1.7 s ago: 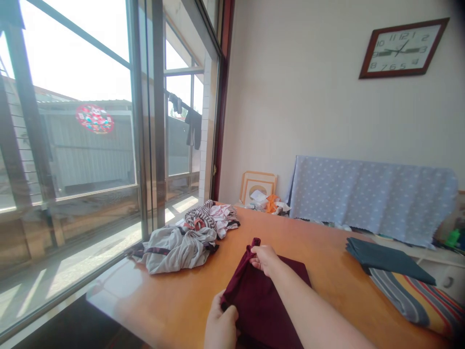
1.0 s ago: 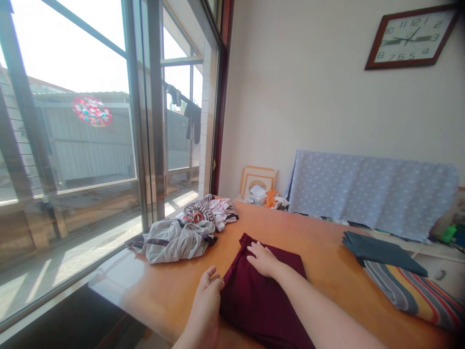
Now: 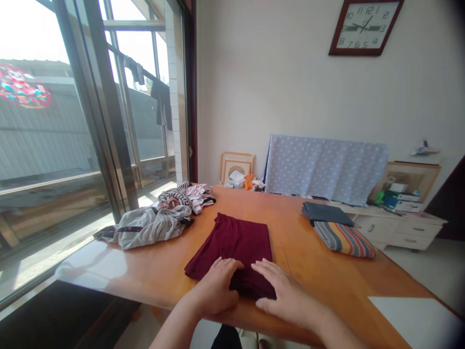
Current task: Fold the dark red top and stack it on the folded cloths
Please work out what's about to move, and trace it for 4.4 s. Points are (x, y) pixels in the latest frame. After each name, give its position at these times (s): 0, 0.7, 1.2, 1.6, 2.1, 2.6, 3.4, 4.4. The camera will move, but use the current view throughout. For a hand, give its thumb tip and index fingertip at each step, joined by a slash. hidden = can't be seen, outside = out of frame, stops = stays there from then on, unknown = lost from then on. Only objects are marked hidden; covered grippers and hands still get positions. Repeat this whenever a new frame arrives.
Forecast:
dark red top: (237, 252) (240, 253) (242, 254) (242, 250) (266, 263) (268, 263) (262, 249) (265, 249)
left hand: (232, 293)/(247, 271) (244, 285)/(246, 283) (237, 266)/(239, 266) (235, 271)/(234, 259) (271, 294)/(268, 278) (260, 257)/(249, 242) (259, 235)/(251, 225) (258, 235)/(247, 223)
right hand: (264, 299)/(255, 266) (267, 279)/(267, 288) (271, 269)/(271, 274) (272, 271)/(267, 251) (310, 279)/(302, 270) (283, 237)/(278, 231) (270, 245)/(272, 235) (277, 220)/(276, 226)

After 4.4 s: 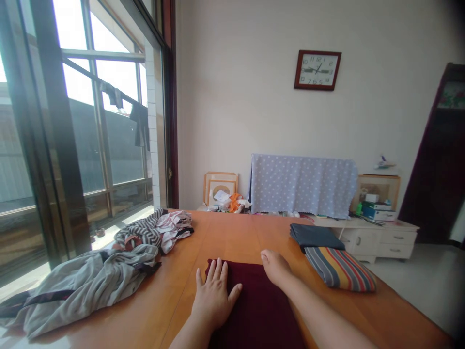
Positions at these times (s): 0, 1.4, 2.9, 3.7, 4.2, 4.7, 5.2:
dark red top: (251, 302) (245, 322) (255, 344) outside (253, 348) (251, 338) (252, 339)
left hand: (240, 284)/(228, 265) (239, 291)/(227, 269) outside/(210, 341) outside/(201, 345) outside outside outside
right hand: (264, 255)/(264, 263) (252, 296)/(253, 275) outside/(307, 345) outside outside outside outside

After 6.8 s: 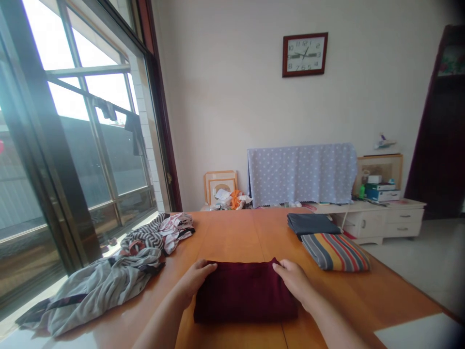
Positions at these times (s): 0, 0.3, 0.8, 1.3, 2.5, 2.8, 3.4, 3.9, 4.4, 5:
left hand: (220, 267)/(218, 269) (211, 265)/(208, 269) (214, 266)/(211, 266) (217, 277)/(225, 270) (228, 265)/(230, 260) (247, 286)/(250, 269) (248, 287)/(244, 266) unknown
right hand: (275, 265)/(278, 274) (276, 266)/(280, 275) (276, 266)/(279, 274) (277, 274)/(269, 265) (276, 262)/(271, 254) (257, 280)/(253, 264) (257, 285)/(255, 264) (256, 289)/(255, 267) (255, 290)/(255, 269) (264, 326)/(258, 282)

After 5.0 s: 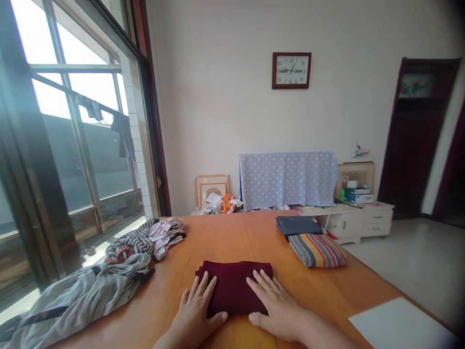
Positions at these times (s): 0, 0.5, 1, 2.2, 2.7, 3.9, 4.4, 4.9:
dark red top: (233, 287) (232, 273) (229, 276) (227, 275) (224, 280) (219, 318) (228, 307) (235, 307)
left hand: (225, 317)/(215, 281) (223, 290)/(214, 268) (204, 276)/(200, 267) (203, 270)/(198, 263) (194, 264)/(195, 265) (199, 275)/(198, 277) (209, 282)/(200, 289) (207, 286)/(201, 292)
right hand: (254, 322)/(248, 282) (251, 300)/(248, 268) (245, 264)/(243, 251) (234, 263)/(233, 262) (236, 280)/(229, 277) (219, 292)/(219, 290) (229, 289)/(228, 285) (262, 270)/(266, 262)

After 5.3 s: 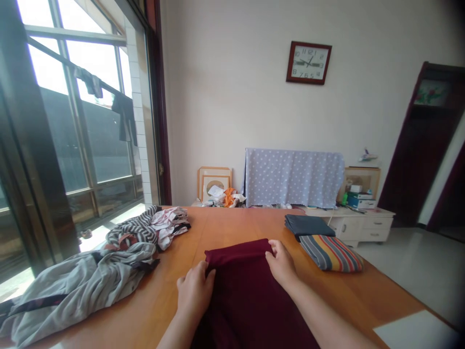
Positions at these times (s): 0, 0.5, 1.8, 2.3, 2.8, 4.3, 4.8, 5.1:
dark red top: (243, 296) (244, 304) (245, 317) (254, 313) (253, 310) (254, 313) (254, 311) (255, 315)
left hand: (214, 272)/(210, 273) (212, 270)/(212, 276) (208, 327)/(194, 330) unknown
right hand: (270, 256)/(269, 245) (269, 299)/(265, 300) (260, 277)/(250, 277) (228, 327)/(221, 327) (296, 298)/(289, 302) outside outside outside

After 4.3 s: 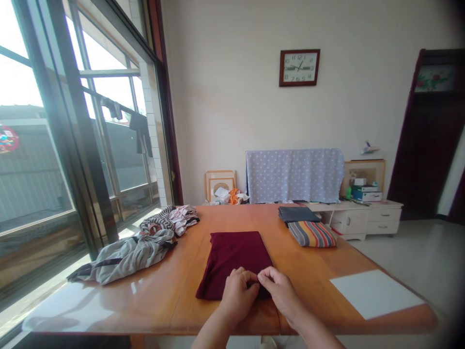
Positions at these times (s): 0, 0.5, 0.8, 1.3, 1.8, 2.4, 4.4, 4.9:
dark red top: (237, 261) (238, 261) (237, 262) (237, 262) (237, 262) (242, 264) (242, 278) (244, 278)
left hand: (255, 286)/(259, 286) (256, 285)/(254, 294) (256, 285)/(255, 293) (256, 285)/(257, 292) (251, 281)/(254, 289) (216, 276)/(217, 272) (220, 266)/(211, 268) unknown
right hand: (261, 276)/(261, 283) (257, 281)/(262, 289) (262, 280)/(265, 289) (263, 273)/(262, 281) (264, 278)/(267, 293) (277, 275)/(277, 274) (262, 272)/(262, 274) (268, 264)/(277, 266)

